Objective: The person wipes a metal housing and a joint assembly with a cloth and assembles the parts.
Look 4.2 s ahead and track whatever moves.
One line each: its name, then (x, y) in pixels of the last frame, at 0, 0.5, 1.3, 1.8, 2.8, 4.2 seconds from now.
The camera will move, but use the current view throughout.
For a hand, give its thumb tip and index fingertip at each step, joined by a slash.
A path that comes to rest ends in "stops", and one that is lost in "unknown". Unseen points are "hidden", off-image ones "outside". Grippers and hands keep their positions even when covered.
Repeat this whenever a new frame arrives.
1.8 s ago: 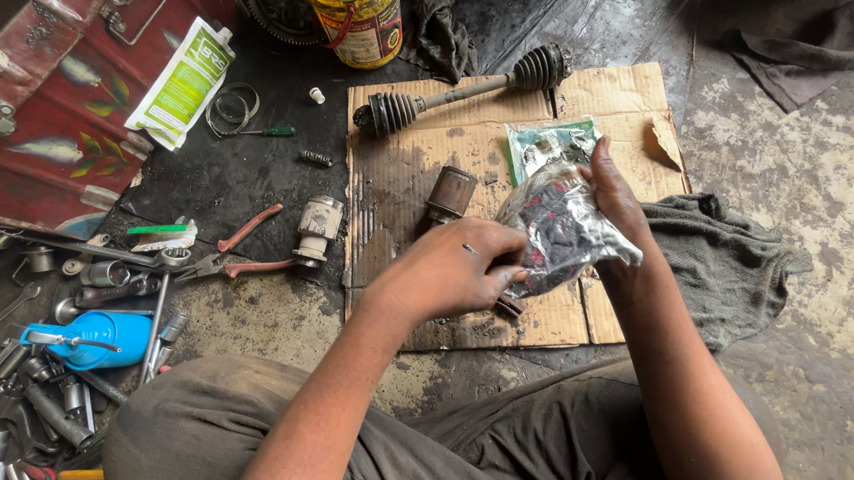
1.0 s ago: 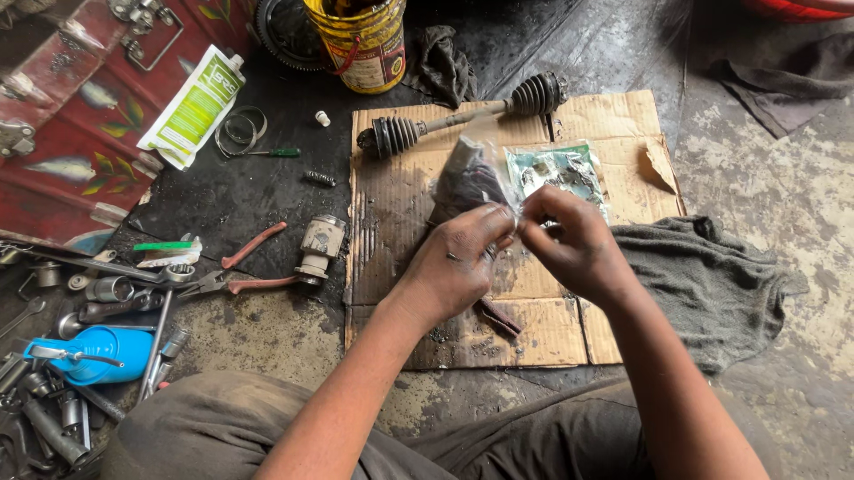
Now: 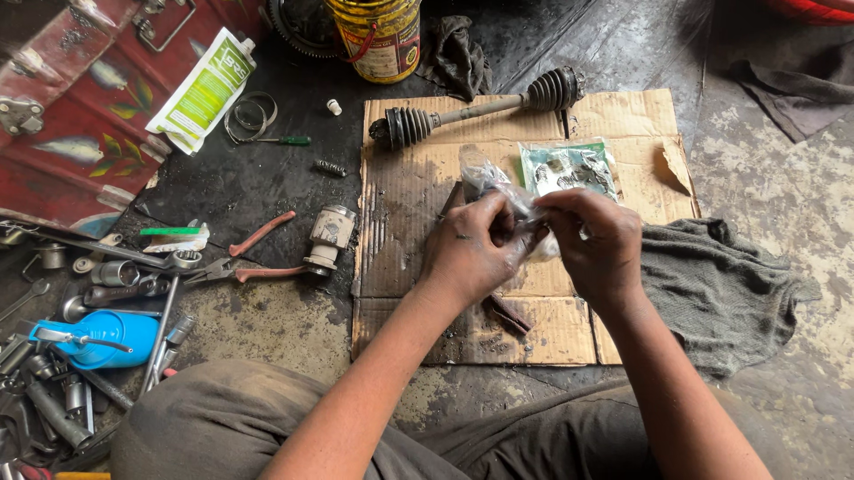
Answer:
clear plastic bag of rags: (500, 197) (506, 210) (612, 210) (552, 204) (302, 244) (185, 317)
dark cloth with pink spots: hidden hidden (579, 196) (580, 208) (820, 219) (609, 224)
left hand: (541, 231)/(510, 234) (476, 193)/(476, 217) (510, 231)/(494, 172) (524, 240)/(496, 181) (274, 276)/(267, 212) (524, 187)/(525, 199)
right hand: (546, 210)/(542, 202) (550, 211)/(551, 214) (701, 185)/(694, 171) (612, 185)/(627, 178) outside (773, 150)/(714, 177)

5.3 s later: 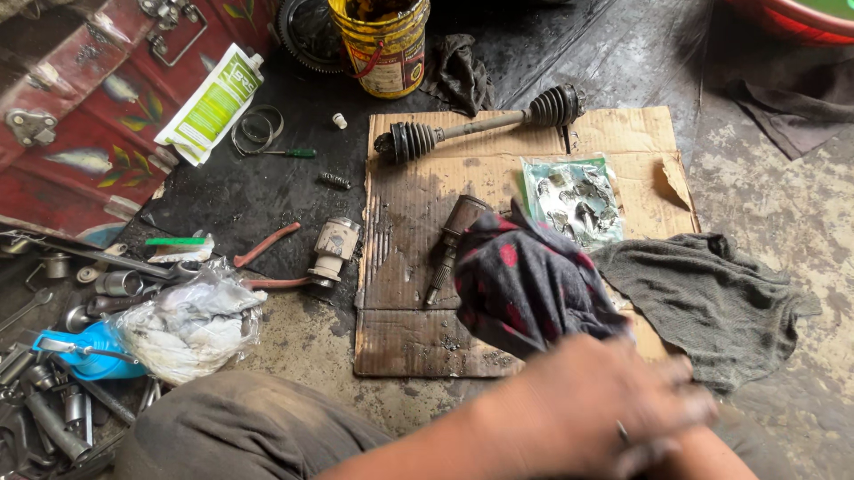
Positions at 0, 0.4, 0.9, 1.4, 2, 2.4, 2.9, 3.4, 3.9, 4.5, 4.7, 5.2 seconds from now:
dark cloth with pink spots: (531, 284) (619, 236) (600, 248) (559, 271) (590, 270) (584, 280) (587, 272) (569, 274) (586, 272) (585, 263) (591, 255) (582, 234)
dark metal joint housing with shaft: (458, 229) (458, 229) (466, 232) (515, 228) (544, 244) (541, 238) (536, 239) (539, 232) (545, 248) (542, 244) stops
left hand: (665, 443)/(703, 403) (591, 340)/(615, 311) (486, 250)/(443, 225) (494, 214)/(504, 212) (516, 221)/(528, 250) (509, 210)/(538, 228) (501, 227)/(529, 261) (493, 225)/(517, 247) (508, 234)/(536, 266) (506, 240)/(536, 272) (509, 239)/(540, 275) (502, 228)/(543, 262)
right hand: (545, 235)/(533, 226) (546, 223)/(537, 210) (558, 228)/(553, 212) (538, 250)/(527, 240) (582, 250)/(567, 248) (567, 268)/(550, 264) (583, 247)/(563, 245) (560, 263)/(549, 260) (578, 239)/(555, 242) (584, 241)/(558, 234) (591, 230)/(572, 223) (563, 233)/(560, 215)

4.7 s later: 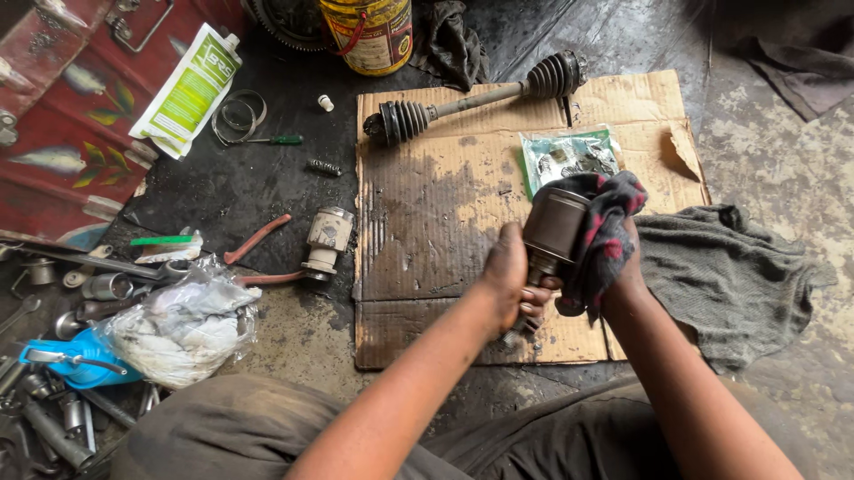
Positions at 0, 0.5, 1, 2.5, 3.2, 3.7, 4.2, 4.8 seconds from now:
dark cloth with pink spots: (604, 237) (598, 218) (638, 211) (605, 211) (612, 200) (646, 228) (606, 211) (603, 211)
dark metal joint housing with shaft: (552, 233) (549, 228) (583, 226) (550, 214) (558, 214) (569, 222) (553, 224) (551, 225)
left hand: (519, 225)/(554, 263) (512, 215)/(557, 249) (584, 244)/(526, 183) (532, 259)/(512, 215) (550, 264)/(520, 209) (587, 271)/(575, 265) (564, 278)/(559, 271) (541, 266)/(534, 230)
right hand: (605, 211)/(584, 204) (579, 218)/(574, 198) (646, 201)/(586, 195) (602, 206)/(597, 192) (611, 183)/(599, 186) (655, 206)/(618, 200) (589, 216)/(582, 209) (599, 211)/(591, 198)

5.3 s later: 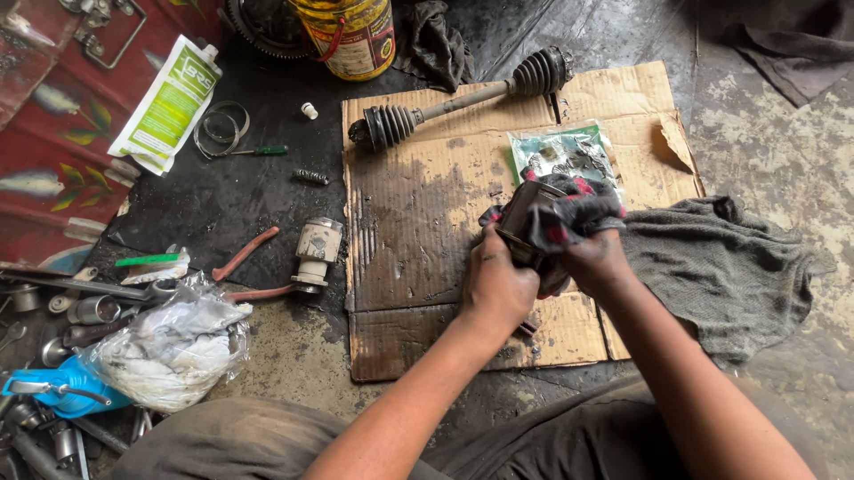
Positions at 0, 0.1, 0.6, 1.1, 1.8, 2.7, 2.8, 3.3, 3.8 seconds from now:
dark cloth with pink spots: (576, 216) (577, 207) (569, 224) (594, 195) (585, 201) (655, 180) (618, 194) (596, 233) (593, 232)
dark metal joint housing with shaft: (527, 224) (522, 227) (528, 217) (540, 222) (541, 219) (477, 175) (515, 193) (562, 198) (548, 200)
left hand: (521, 264)/(503, 231) (521, 266)/(507, 236) (526, 261)/(512, 240) (547, 269)/(522, 228) (528, 267)/(514, 261) (477, 228)/(464, 224) (494, 238)/(484, 228) (524, 236)/(517, 218) (496, 215)/(512, 227)
right hand: (548, 224)/(553, 216) (557, 207)/(561, 199) (542, 248)/(542, 234) (584, 187)/(581, 179) (588, 180)/(567, 180) (656, 196)/(654, 179) (613, 217)/(607, 199) (564, 229)/(583, 196) (651, 206)/(604, 205)

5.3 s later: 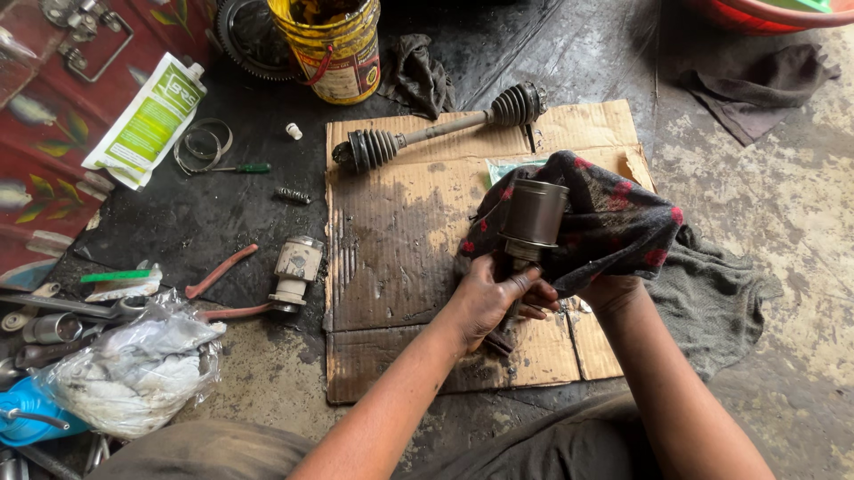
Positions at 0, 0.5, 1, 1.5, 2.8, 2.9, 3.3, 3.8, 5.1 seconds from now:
dark cloth with pink spots: (607, 227) (535, 244) (543, 238) (565, 225) (549, 247) (557, 237) (593, 230) (537, 220) (559, 214)
dark metal joint housing with shaft: (532, 224) (513, 222) (516, 225) (525, 223) (520, 237) (526, 239) (537, 232) (490, 221) (511, 227)
left hand: (537, 270)/(544, 271) (512, 280)/(492, 253) (513, 283)/(494, 259) (537, 284)/(520, 292) (540, 296)/(531, 300) (547, 297)/(534, 300) (564, 278)/(538, 297) (500, 276)/(495, 276) (501, 276)/(488, 271)
right hand: (613, 218)/(570, 209) (534, 248)/(536, 197) (553, 214)/(545, 222) (564, 211)/(546, 205) (556, 205)/(542, 218) (578, 194)/(555, 218) (609, 179)/(583, 197) (550, 222)/(549, 225) (581, 201)/(571, 203)

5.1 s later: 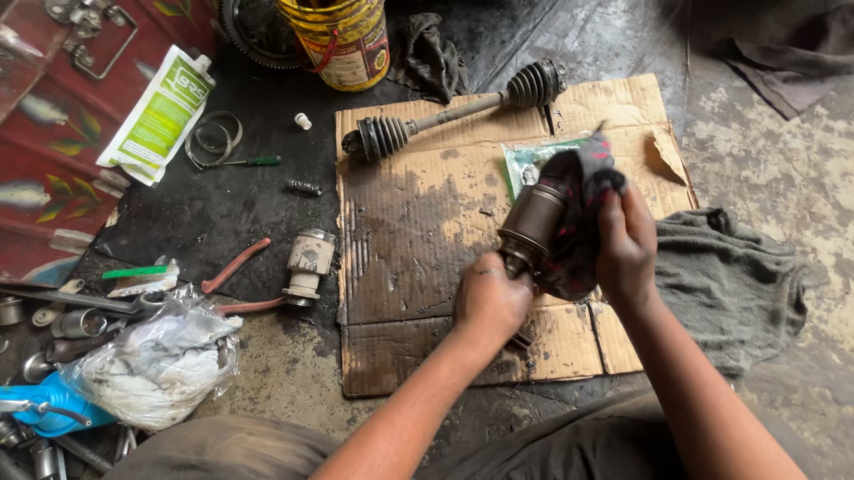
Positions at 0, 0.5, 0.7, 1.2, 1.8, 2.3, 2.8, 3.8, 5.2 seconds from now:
dark cloth with pink spots: (582, 213) (535, 220) (549, 247) (542, 249) (555, 257) (523, 241) (629, 224) (554, 336) (567, 345)
dark metal joint housing with shaft: (531, 227) (503, 207) (509, 213) (505, 215) (519, 215) (508, 212) (496, 239) (496, 260) (552, 274)
left hand: (520, 277)/(507, 272) (502, 262)/(490, 260) (504, 263)/(490, 259) (493, 271)/(485, 260) (465, 248)/(465, 232) (455, 238)/(455, 235) (490, 249)/(482, 245) (454, 207)/(434, 239) (497, 217)/(484, 226)
right hand: (605, 200)/(594, 202) (544, 253)/(541, 243) (568, 221)/(565, 219) (562, 237)/(559, 244) (576, 235)/(570, 238) (511, 264)/(506, 250) (705, 181)/(645, 171) (558, 311)/(554, 317) (610, 351)/(582, 336)

